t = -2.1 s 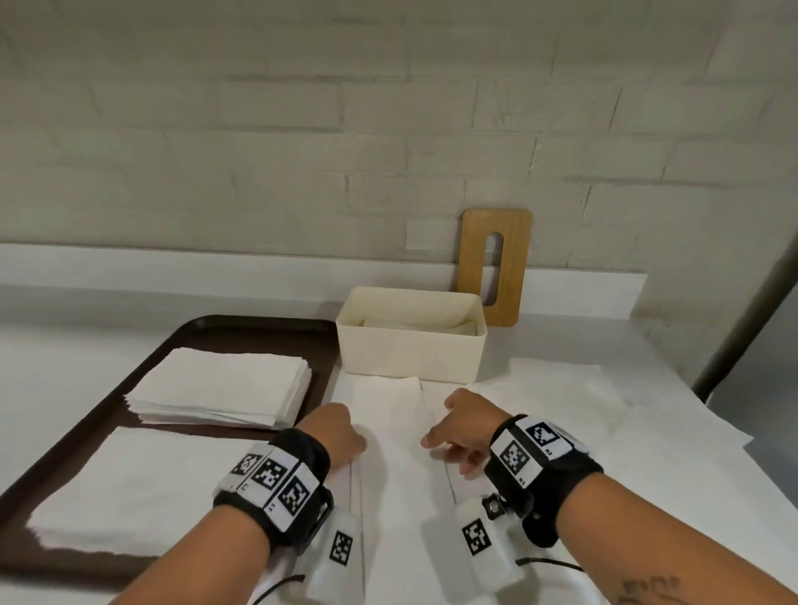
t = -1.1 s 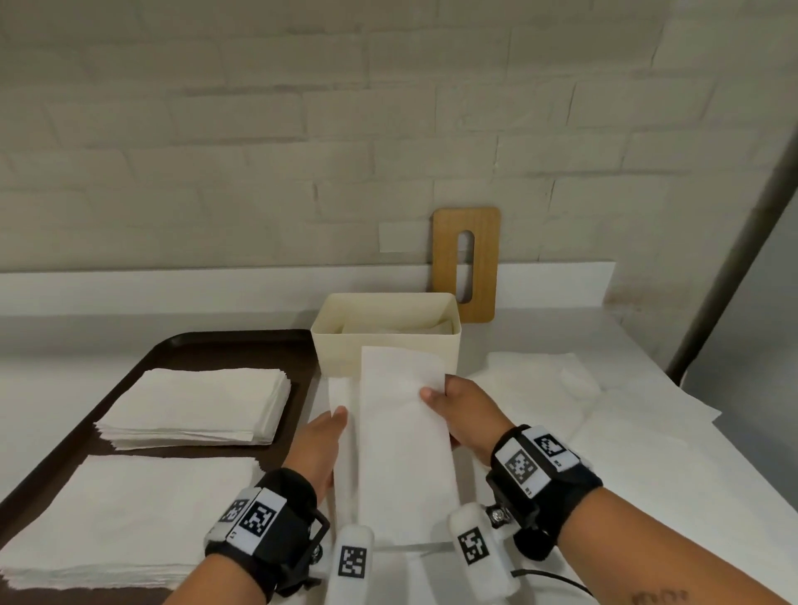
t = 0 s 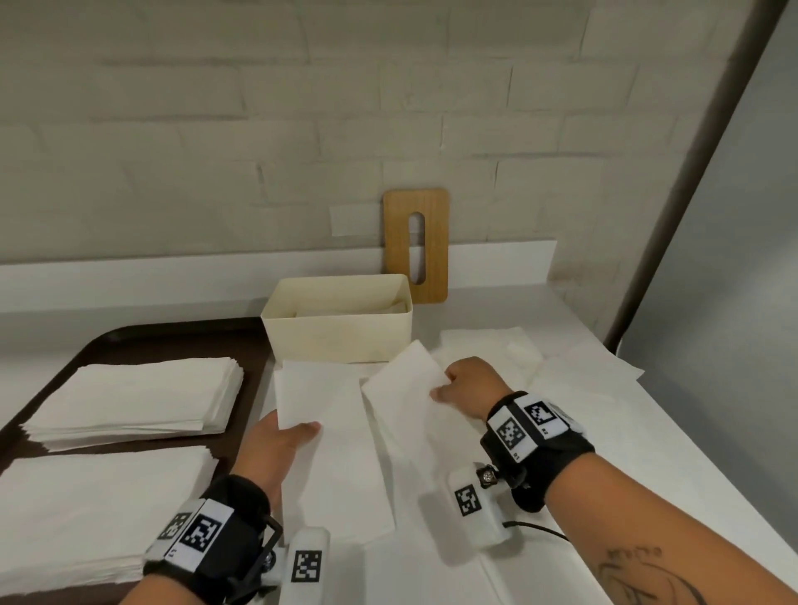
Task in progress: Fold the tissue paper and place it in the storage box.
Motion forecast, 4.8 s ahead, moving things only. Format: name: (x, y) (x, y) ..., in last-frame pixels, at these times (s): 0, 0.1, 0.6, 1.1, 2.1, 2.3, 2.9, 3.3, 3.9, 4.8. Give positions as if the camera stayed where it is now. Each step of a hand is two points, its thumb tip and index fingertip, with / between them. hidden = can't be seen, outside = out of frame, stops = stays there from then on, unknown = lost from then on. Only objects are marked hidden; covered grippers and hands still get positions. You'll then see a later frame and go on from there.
white folded tissue bundle: (334, 449) (334, 450) (362, 442) (382, 409) (380, 397) (377, 395) (361, 369) (348, 357) (336, 402) (355, 459)
left hand: (317, 424)/(318, 408) (314, 418)/(315, 404) (305, 377)/(345, 386) (379, 460)/(365, 401) (341, 406)/(322, 372) (339, 407)/(331, 380) (358, 362)/(336, 325) (325, 344)/(334, 318) (354, 427)/(320, 379) (298, 475)/(297, 439)
right hand: (430, 390)/(445, 395) (430, 349)/(427, 356) (365, 376)/(379, 388) (383, 349)/(383, 331) (419, 385)/(434, 354) (421, 395)/(433, 360) (381, 338)/(367, 327) (368, 347)/(353, 335) (333, 418)/(341, 383) (405, 486)/(399, 451)

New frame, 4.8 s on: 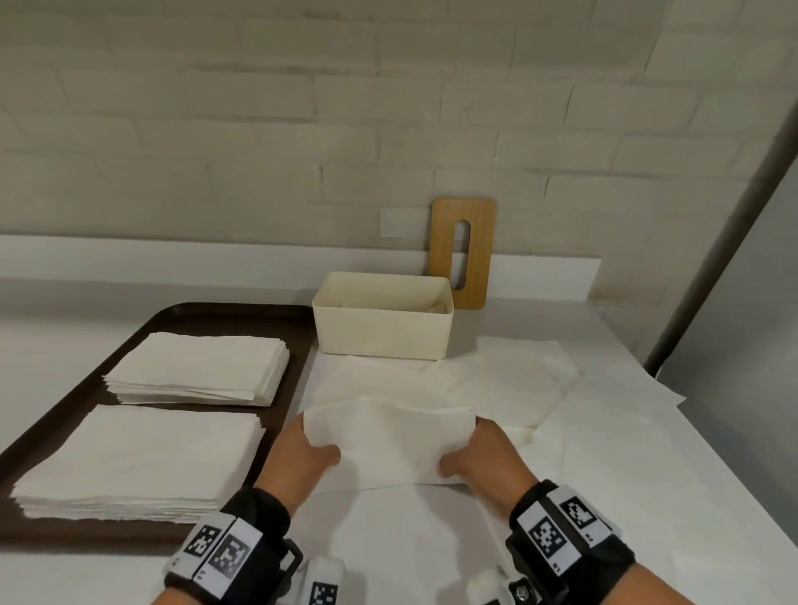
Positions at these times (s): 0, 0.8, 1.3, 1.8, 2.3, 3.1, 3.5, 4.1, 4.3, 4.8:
white folded tissue bundle: (389, 445) (392, 267) (393, 307) (389, 304) (389, 304) hidden hidden hidden hidden hidden
white folded tissue bundle: hidden hidden hidden (390, 421) (374, 408) (436, 443) (472, 459) (449, 440) (432, 452) (427, 475)
left hand: (337, 451)/(339, 418) (325, 253)/(339, 251) (351, 298)/(343, 313) (376, 343)/(358, 337) (359, 401)/(342, 367) (423, 416)/(428, 401) (461, 428)/(471, 415) (407, 375)/(431, 395) (434, 417)/(426, 402) (408, 437)/(411, 421)
right hand: (436, 475)/(432, 443) (444, 268)/(443, 262) (437, 308)/(439, 320) (400, 359)/(407, 350) (393, 416)/(392, 374) (490, 374)/(505, 373) (606, 459)/(652, 446) (461, 379)/(452, 387) (445, 391)/(459, 408) (531, 481)/(542, 472)

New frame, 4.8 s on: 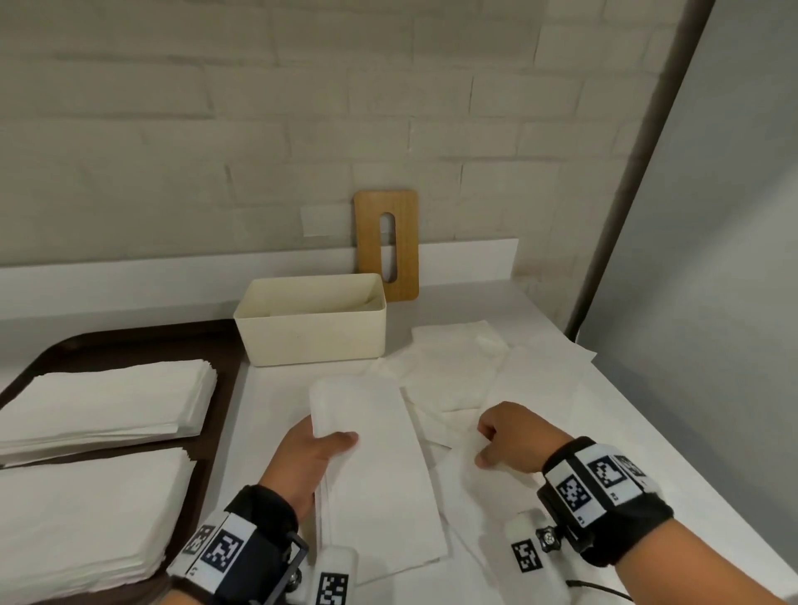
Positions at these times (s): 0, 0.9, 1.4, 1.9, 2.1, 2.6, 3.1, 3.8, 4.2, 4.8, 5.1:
white folded tissue bundle: (377, 474) (345, 433) (326, 342) (332, 357) (340, 383) (348, 340) (355, 414) (356, 427) (368, 402) (385, 353) (374, 369)
left hand: (353, 440)/(356, 422) (328, 399)/(327, 378) (325, 329)/(316, 302) (340, 367)/(323, 326) (370, 397)/(348, 355) (302, 395)/(291, 376) (296, 435)/(293, 412) (304, 431)/(301, 407) (338, 361)/(329, 340) (360, 365)/(350, 333) (363, 379)/(354, 347)
right hand: (477, 457)/(486, 448) (338, 359)/(367, 343) (327, 338)/(338, 308) (322, 377)/(342, 320) (336, 369)/(337, 342) (384, 327)/(400, 297) (404, 424)/(404, 399) (404, 429)/(415, 405) (368, 387)/(360, 370) (372, 369)/(376, 329) (362, 374)/(369, 343)

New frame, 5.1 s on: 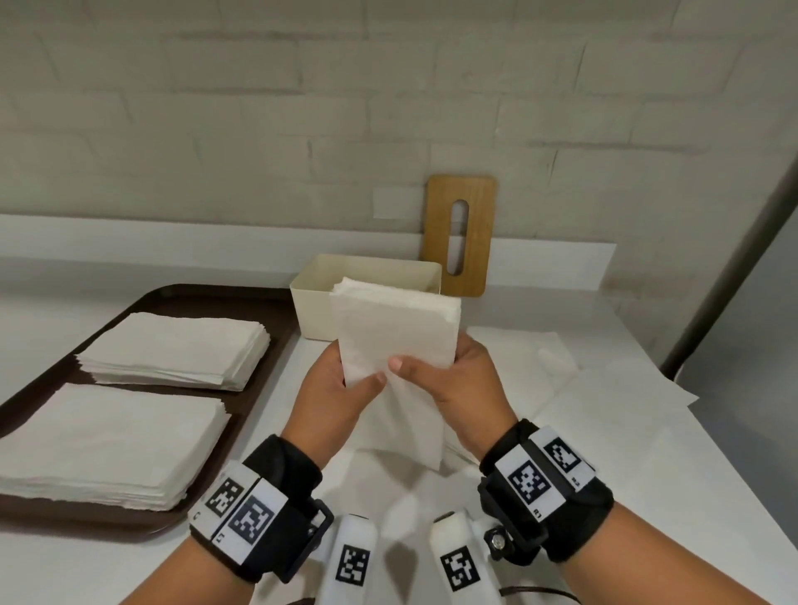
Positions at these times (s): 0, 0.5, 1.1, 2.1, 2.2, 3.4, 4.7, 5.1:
white folded tissue bundle: (397, 362) (391, 350) (373, 396) (378, 277) (376, 282) hidden hidden hidden
white folded tissue bundle: hidden hidden hidden hidden hidden (511, 410) (477, 416) (473, 405)
left hand: (389, 370)/(388, 334) (339, 384)/(330, 362) (313, 408)/(313, 385) (319, 273)/(334, 269) (325, 277)/(327, 278) (512, 353)/(507, 363) (472, 411)/(460, 401) (462, 377)/(467, 374)
right hand: (387, 364)/(400, 333) (440, 340)/(456, 319) (436, 423)/(441, 401) (422, 275)/(419, 276) (424, 282)/(420, 288) (623, 359)/(627, 363) (587, 425)/(601, 426) (525, 470)/(532, 427)

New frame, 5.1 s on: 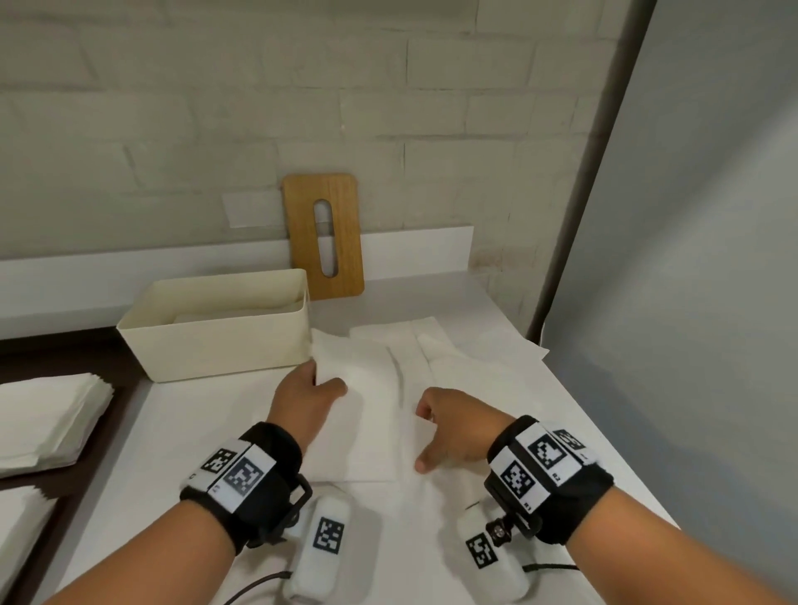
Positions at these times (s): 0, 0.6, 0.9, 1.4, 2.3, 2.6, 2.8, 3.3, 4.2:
white folded tissue bundle: (355, 409) (338, 400) (332, 431) (366, 449) (325, 444) (264, 423) (211, 369) (210, 408) (252, 467)
left hand: (340, 384)/(345, 379) (322, 412)/(333, 392) (317, 398)/(323, 383) (346, 421)/(358, 409) (314, 414)/(316, 393) (250, 387)/(252, 351) (199, 344)/(203, 318) (195, 384)/(184, 342) (171, 475)/(171, 437)
right hand: (411, 461)/(416, 415) (356, 345)/(353, 335) (335, 384)/(358, 366) (497, 431)/(529, 390) (317, 418)/(356, 378) (257, 384)/(272, 355) (227, 346)/(228, 313) (182, 400)/(222, 335) (319, 473)/(324, 431)

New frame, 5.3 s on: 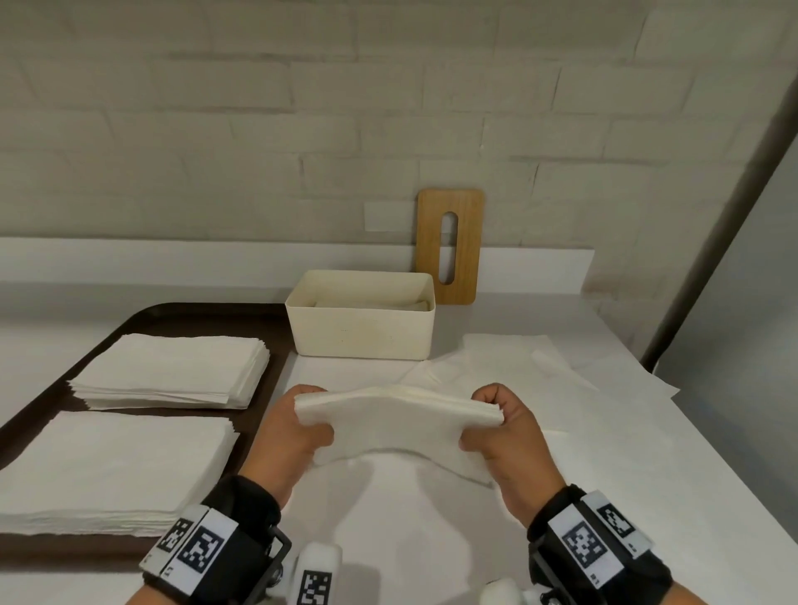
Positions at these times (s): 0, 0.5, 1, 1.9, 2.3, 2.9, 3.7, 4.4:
white folded tissue bundle: (397, 424) (388, 399) (387, 386) (394, 408) (396, 422) (394, 433) (394, 444) (398, 420)
left hand: (338, 433)/(335, 406) (368, 382)/(361, 355) (385, 395)/(369, 353) (317, 416)/(309, 389) (337, 431)/(332, 404) (322, 455)/(342, 410) (316, 459)/(329, 427) (344, 412)/(350, 384)
right hand: (465, 449)/(473, 420) (398, 399)/(393, 380) (376, 398)/(391, 357) (463, 433)/(462, 394) (453, 448)/(465, 429) (461, 461)/(453, 428) (467, 472)/(462, 445) (457, 426)/(458, 384)

